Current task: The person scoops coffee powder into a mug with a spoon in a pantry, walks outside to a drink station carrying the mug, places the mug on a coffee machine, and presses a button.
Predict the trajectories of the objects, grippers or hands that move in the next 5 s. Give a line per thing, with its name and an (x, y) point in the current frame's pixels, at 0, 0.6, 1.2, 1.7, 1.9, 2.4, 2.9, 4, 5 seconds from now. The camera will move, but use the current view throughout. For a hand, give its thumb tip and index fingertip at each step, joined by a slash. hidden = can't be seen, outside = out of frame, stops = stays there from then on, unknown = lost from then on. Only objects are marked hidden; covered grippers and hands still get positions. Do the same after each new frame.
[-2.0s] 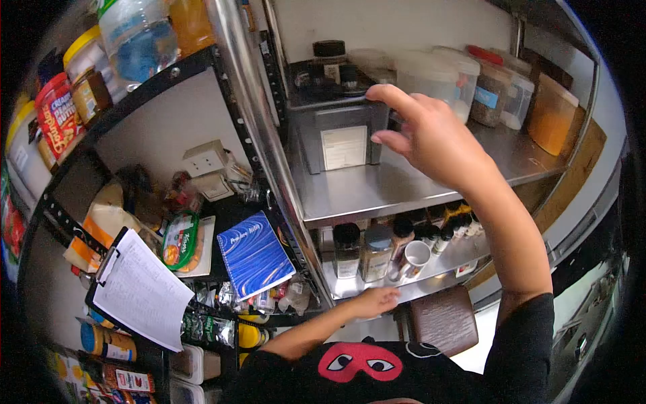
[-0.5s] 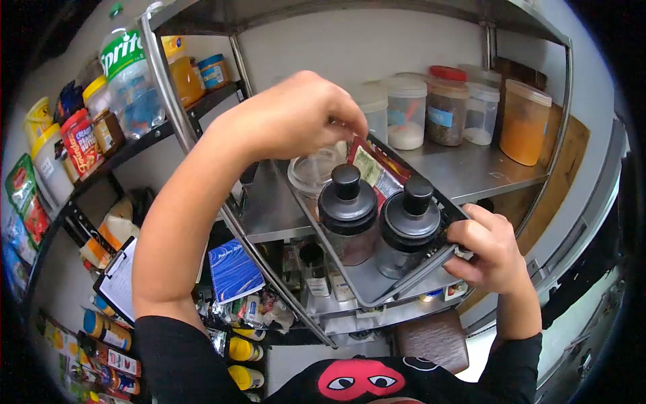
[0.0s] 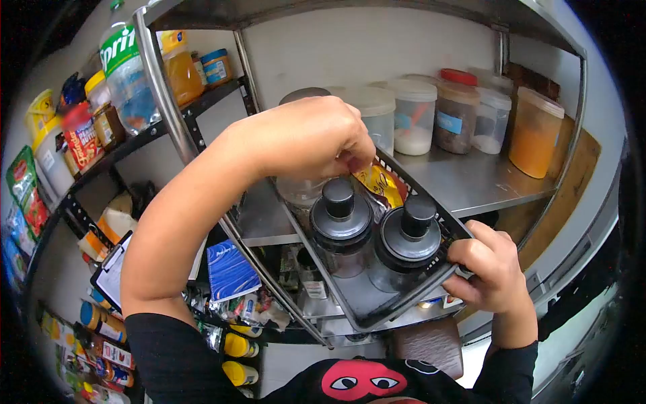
gray plastic basket: (368, 247) (351, 241) (344, 238) (317, 210) (293, 192) (276, 179) stops
red and yellow sachets: (380, 184) (358, 177) (357, 175) hidden hidden hidden hidden hidden hidden
glass coffee jar with red label: hidden hidden hidden hidden hidden hidden (204, 232) (244, 199) (187, 318)
dark round jar lid: hidden hidden hidden hidden hidden hidden (197, 214) (246, 177) (176, 302)
left hand: (343, 171)/(350, 162) (306, 137)/(311, 137) (320, 139)/(327, 135) (229, 110)/(233, 102) (178, 178)/(182, 164) (170, 302)/(169, 298) (72, 371)/(55, 342) (261, 182)/(242, 174) (189, 330)/(181, 288)
right hand: (444, 282)/(454, 258) (427, 286)/(438, 261) (421, 277)/(430, 253) (362, 215)/(364, 186) (322, 191)/(328, 166) (287, 177)/(294, 136) (287, 279)/(278, 262) (438, 358)/(439, 350) (395, 273)/(402, 272)

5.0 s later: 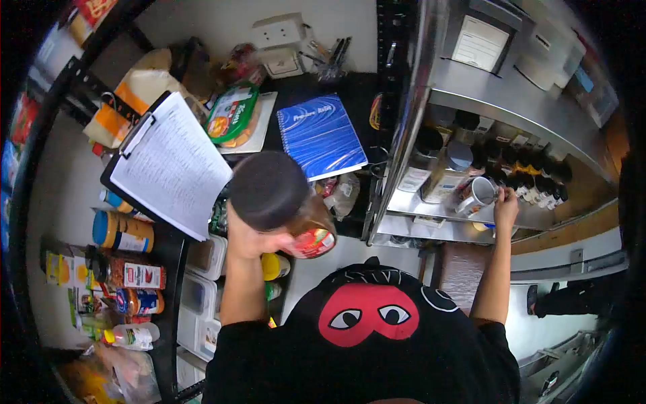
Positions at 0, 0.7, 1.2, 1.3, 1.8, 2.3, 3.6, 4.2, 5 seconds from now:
glass coffee jar with red label: (298, 220) (436, 236) (437, 234) (425, 239) (397, 248) (383, 252) (272, 257) (278, 255) (388, 247)
dark round jar lid: (268, 189) (485, 216) (503, 224) (497, 235) (451, 271) (418, 287) (325, 140) stops
left hand: (290, 240)/(267, 164) (395, 268)/(401, 177) (379, 258)/(395, 208) (374, 257)/(389, 209) (346, 219)/(372, 204) (343, 218)/(367, 239) (237, 250)/(262, 245) (247, 247)/(267, 244) (365, 220)/(388, 226)
right hand: (501, 188)/(503, 189) (431, 264)/(463, 219) (459, 248)/(481, 222) (490, 261)/(503, 223) (413, 287)/(458, 242) (391, 302)/(366, 277) (286, 49)/(278, 44) (298, 55)/(287, 48) (506, 204)/(510, 202)

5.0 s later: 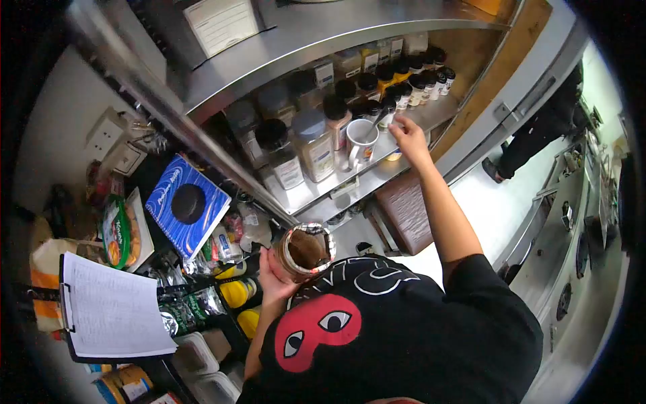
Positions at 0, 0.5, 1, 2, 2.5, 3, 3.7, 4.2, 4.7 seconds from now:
glass coffee jar with red label: (301, 255) (338, 236) (332, 232) (340, 197) (343, 201) (340, 202) (349, 198) (345, 200) (336, 202)
metal spoon: (380, 118) (368, 122) (368, 124) (376, 152) (368, 179) (376, 157) (376, 163) (376, 169) (384, 146)
left hand: (266, 246)/(289, 235) (297, 224)/(318, 205) (289, 226)/(317, 207) (291, 214)/(313, 201) (296, 213)/(312, 204) (293, 217)/(313, 206) (299, 212)/(320, 200) (296, 213)/(315, 202) (292, 218)/(312, 207)
right hand: (390, 128)/(394, 121) (373, 110)/(380, 111) (370, 110)/(375, 114) (389, 144)/(385, 145) (379, 172)/(380, 175) (382, 148)/(387, 158) (382, 156)/(387, 163) (377, 159)/(384, 167) (395, 130)/(399, 140)

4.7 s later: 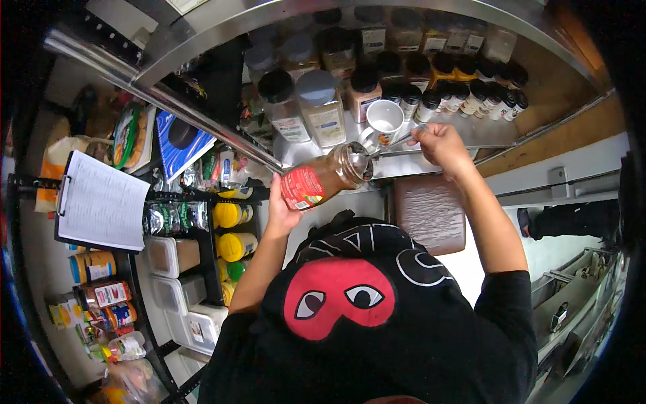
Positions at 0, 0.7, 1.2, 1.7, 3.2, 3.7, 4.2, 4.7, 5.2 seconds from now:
glass coffee jar with red label: (325, 177) (334, 165) (332, 168) (326, 176) (270, 231) (198, 256) (168, 266) (175, 286) (174, 305)
dark round jar lid: (183, 132) (183, 132) (183, 132) (183, 132) (183, 132) (173, 132) (144, 259) (150, 272) (145, 291)
metal spoon: (392, 143) (408, 129) (420, 107) (408, 110) hidden hidden hidden hidden hidden
left hand: (272, 175)/(301, 171) (283, 167)/(313, 164) (286, 171)/(313, 168) (281, 176)/(307, 174) (238, 222)/(261, 204) (179, 257)/(189, 241) (172, 259)/(183, 248) (173, 284)/(185, 265) (173, 310)/(180, 290)
right hand: (412, 131)/(413, 144) (443, 110)/(442, 125) (456, 95)/(455, 108) (427, 122)/(427, 117) (368, 109)/(372, 82) (167, 152)/(162, 123) (151, 278)/(126, 265) (154, 290)/(128, 267) (147, 307)/(127, 287)

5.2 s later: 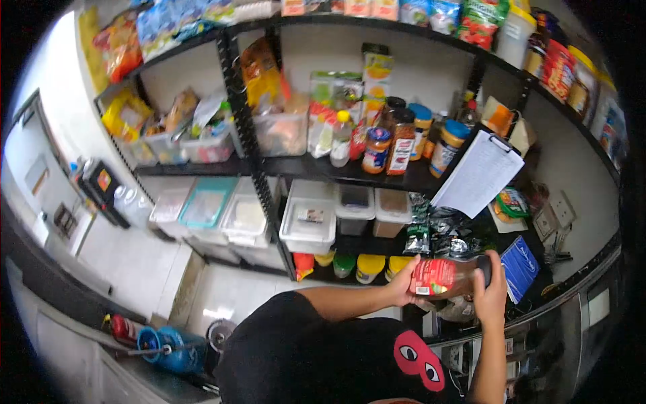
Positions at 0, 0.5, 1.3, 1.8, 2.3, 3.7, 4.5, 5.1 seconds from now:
glass coffee jar with red label: (446, 277) (417, 277) (430, 240) (481, 237) (566, 222) hidden hidden hidden
dark round jar lid: (485, 271) (454, 277) (469, 229) (516, 239) (579, 204) hidden hidden hidden
white and green bag: (209, 111) (209, 111) (209, 111) (209, 111) (209, 111) (209, 111) (209, 111) (212, 95)
left hand: (418, 256)/(437, 272) (392, 250)/(412, 268) (398, 223)/(423, 237) (375, 229)/(381, 236) (372, 225)/(377, 230) (249, 185)/(253, 184) (167, 182)/(163, 175) (208, 107)/(208, 96)
right hand: (479, 272)/(491, 254) (441, 297)/(455, 254) (444, 240)/(485, 225) (496, 238)/(530, 235) (567, 210)/(588, 201) (476, 144)/(493, 138) (283, 101)/(283, 95) (290, 102)/(293, 99)

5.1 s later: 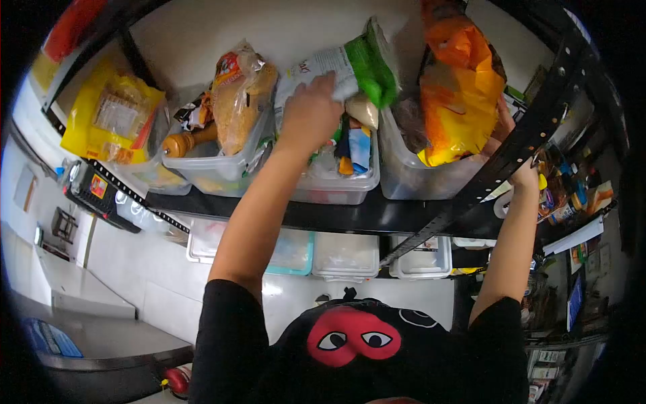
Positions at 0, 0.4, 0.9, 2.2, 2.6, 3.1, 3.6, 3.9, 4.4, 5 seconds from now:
white and green bag: (338, 73) (288, 30) (289, 43) (336, 92) stops
yellow plastic packet: (114, 116) (114, 116) (114, 116) (117, 107) (178, 77) (114, 82) (130, 105) stops
orange-edged plastic packet: hidden hidden hidden (65, 154) (65, 154) (103, 146) (92, 142) (100, 138) stops
clear bag of breadcrumbs: (242, 99) (242, 99) (242, 99) (242, 99) (242, 99) (242, 99) (242, 99) (242, 99) (232, 86) (195, 78)
left hand: (335, 101)/(332, 75) (279, 67)/(276, 57) (268, 26)/(260, 8) (133, 119)/(119, 127) (171, 100)/(163, 92) (108, 104)/(103, 98) (116, 122)/(104, 117) (139, 166)/(134, 148) (243, 94)/(240, 62) (157, 69)/(150, 66)
right hand: (499, 143)/(495, 133) (515, 160)/(517, 138) (531, 169)/(534, 148) (546, 188)/(547, 169) (550, 192)/(550, 174) (555, 202)/(557, 184) (548, 199)/(547, 186) (553, 192)/(552, 171) (550, 197)/(551, 176) (559, 214)/(560, 198)

